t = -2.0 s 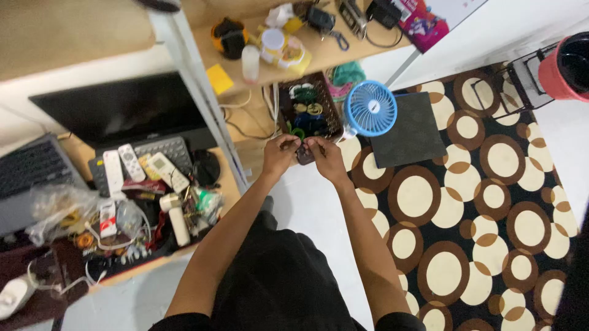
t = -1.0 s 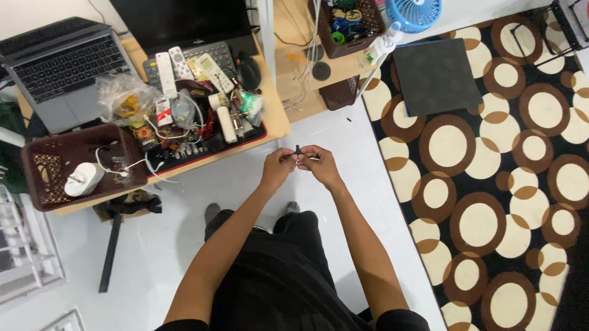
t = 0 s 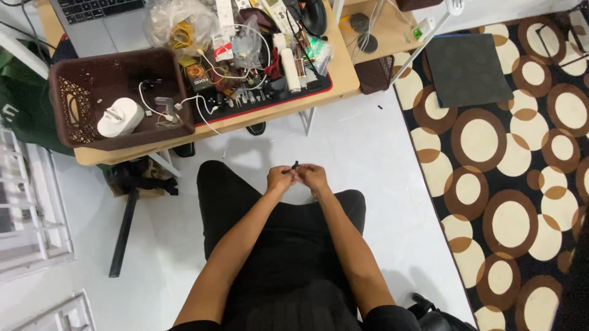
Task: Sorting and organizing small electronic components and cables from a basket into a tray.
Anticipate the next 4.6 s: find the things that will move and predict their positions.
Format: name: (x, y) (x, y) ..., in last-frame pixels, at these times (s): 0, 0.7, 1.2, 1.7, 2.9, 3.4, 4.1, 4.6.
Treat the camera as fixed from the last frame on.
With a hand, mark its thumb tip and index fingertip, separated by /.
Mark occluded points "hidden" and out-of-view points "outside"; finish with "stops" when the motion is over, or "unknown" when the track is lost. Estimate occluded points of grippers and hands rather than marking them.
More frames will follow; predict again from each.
small black connector: (295, 165) (295, 150) (295, 150) (295, 150) (295, 150) (272, 149) hidden hidden
left hand: (294, 171)/(295, 170) (290, 166)/(279, 151) (292, 164)/(284, 150) (292, 154)/(276, 142) (270, 145)/(254, 135) (271, 148)/(256, 137) (283, 113)/(272, 102) (302, 130)/(293, 121)
right hand: (298, 168)/(297, 166) (327, 165)/(325, 155) (317, 152)/(318, 147) (316, 143)/(312, 139) (276, 127)/(270, 125) (276, 138)/(268, 137) (284, 104)/(282, 104) (301, 126)/(299, 122)

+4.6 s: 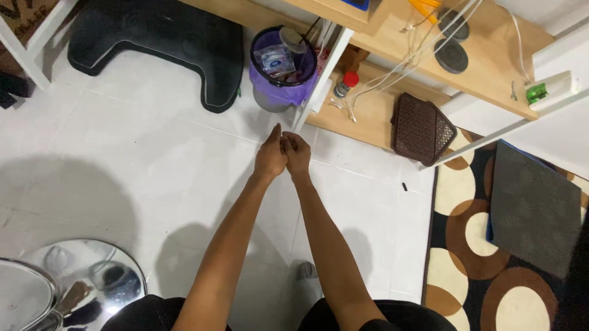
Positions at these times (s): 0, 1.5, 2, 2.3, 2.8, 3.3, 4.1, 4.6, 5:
small black cylindrical piece: (404, 187) (388, 190) (387, 155) (386, 104) hidden hidden hidden hidden hidden
left hand: (283, 145)/(276, 124) (330, 192)/(333, 169) (327, 168)/(322, 151) (355, 138)/(354, 117) outside unknown
right hand: (285, 140)/(284, 134) (379, 191)/(376, 193) (343, 169)/(343, 162) (366, 118)/(366, 113) outside outside outside outside unknown

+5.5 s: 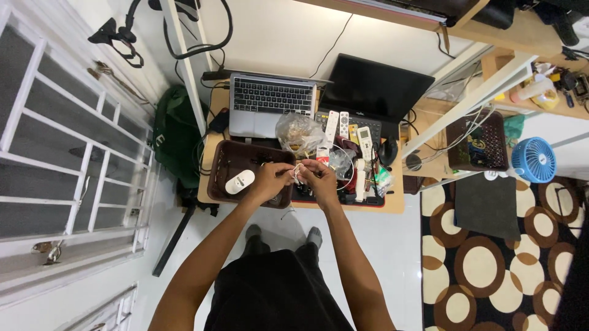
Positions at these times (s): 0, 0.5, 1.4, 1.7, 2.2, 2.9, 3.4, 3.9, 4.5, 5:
short white adapter cable: (296, 172) (287, 166) (270, 176) (269, 176) (267, 171) (261, 177) (255, 183) (254, 188) (258, 193) (260, 199)
short white adapter cable: (260, 176) (260, 176) (260, 176) (260, 176) (260, 176) (260, 176) (260, 176) (271, 178) (275, 194) (273, 188)
left hand: (294, 173)/(296, 169) (282, 162)/(286, 158) (272, 176)/(273, 169) (266, 173)/(270, 170) (267, 174)/(269, 165) (259, 177)/(257, 174) (258, 183)/(255, 181) (256, 181)/(254, 179) (259, 180)/(256, 178) (263, 184)/(261, 181)
right hand: (304, 168)/(303, 162) (287, 180)/(289, 160) (278, 176)/(275, 169) (275, 178)/(271, 169) (276, 169)/(273, 163) (271, 179)/(272, 178) (274, 189)/(279, 186) (282, 169)/(280, 170) (281, 180)/(275, 180) (282, 174)/(273, 178)

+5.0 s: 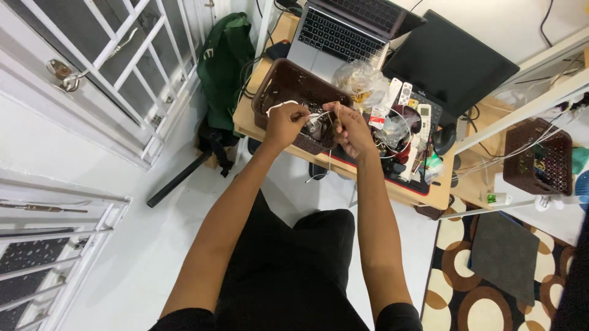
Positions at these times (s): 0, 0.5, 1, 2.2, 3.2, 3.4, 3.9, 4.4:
short white adapter cable: (310, 118) (306, 109) (301, 107) (298, 104) (308, 104) (311, 104) (316, 107) (316, 107)
short white adapter cable: (327, 114) (320, 118) (319, 120) (319, 95) (318, 105) (320, 103) stops
left hand: (308, 116)/(307, 111) (301, 109)/(300, 105) (297, 107)/(297, 102) (293, 106)/(292, 100) (306, 107)/(305, 99) (309, 108)/(307, 101) (317, 114)/(316, 111) (319, 111)/(319, 110)
right hand: (337, 105)/(324, 109) (333, 108)/(324, 108) (322, 117)/(323, 115) (331, 101)/(329, 94) (322, 114)/(320, 108) (322, 113)/(323, 103) (326, 107)/(324, 105) (327, 108)/(329, 101)

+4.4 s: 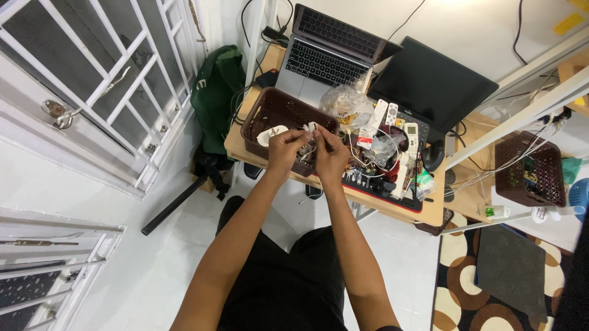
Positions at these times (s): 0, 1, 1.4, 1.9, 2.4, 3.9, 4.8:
short white adapter cable: (306, 131) (293, 132) (293, 132) (292, 136) (294, 139) (303, 145) (282, 132)
short white adapter cable: (313, 128) (303, 146) (302, 139) (300, 145) (305, 142) (310, 146) (287, 131)
left hand: (309, 135)/(310, 134) (299, 134)/(301, 131) (299, 137)/(300, 133) (298, 138)/(299, 134) (301, 140)/(302, 137) (305, 148)/(307, 141) (283, 134)/(282, 125)
right hand: (316, 133)/(318, 126) (305, 153)/(304, 140) (312, 156)/(310, 145) (314, 161)/(309, 152) (310, 151)/(306, 142) (310, 149)/(310, 143) (303, 148)/(298, 146)

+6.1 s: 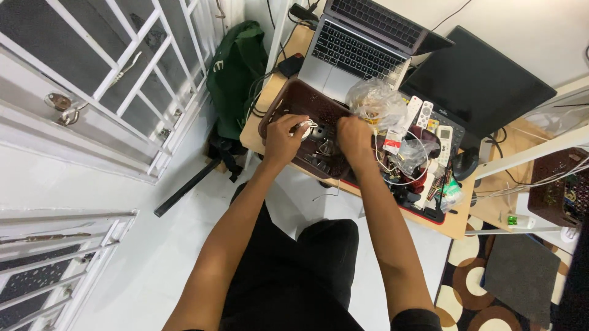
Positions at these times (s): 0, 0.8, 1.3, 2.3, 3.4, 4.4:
short white adapter cable: (306, 125) (309, 123) (310, 124) (334, 126) (345, 128) (332, 141)
short white adapter cable: (312, 125) (313, 123) (315, 124) (342, 126) (341, 133) (337, 142)
left hand: (307, 126)/(308, 118) (309, 124)/(308, 114) (310, 125)/(309, 116) (332, 130)/(332, 119) (333, 145)/(324, 121) (332, 152)/(326, 127)
right hand: (344, 127)/(344, 129) (360, 154)/(354, 144) (350, 168)/(345, 154) (341, 143)/(346, 122) (351, 131)/(349, 126) (335, 142)/(334, 136)

